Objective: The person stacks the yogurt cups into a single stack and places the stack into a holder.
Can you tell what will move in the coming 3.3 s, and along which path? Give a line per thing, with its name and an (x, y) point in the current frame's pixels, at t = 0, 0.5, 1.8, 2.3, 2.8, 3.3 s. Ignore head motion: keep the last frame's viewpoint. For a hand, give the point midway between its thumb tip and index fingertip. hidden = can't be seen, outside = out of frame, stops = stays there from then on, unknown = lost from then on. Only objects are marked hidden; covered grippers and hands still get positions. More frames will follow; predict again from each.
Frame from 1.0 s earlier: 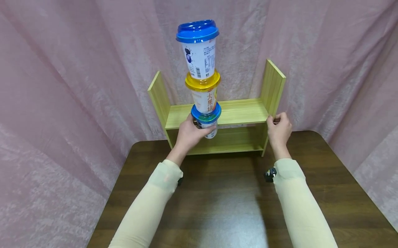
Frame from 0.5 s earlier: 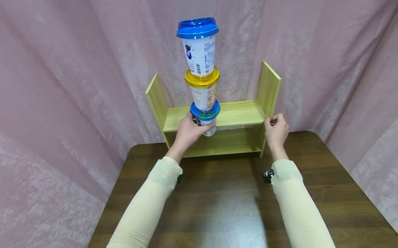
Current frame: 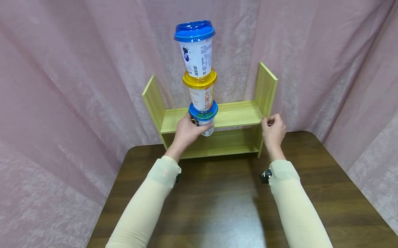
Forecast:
right hand: (264, 119) (264, 119) (264, 124) (265, 126) stops

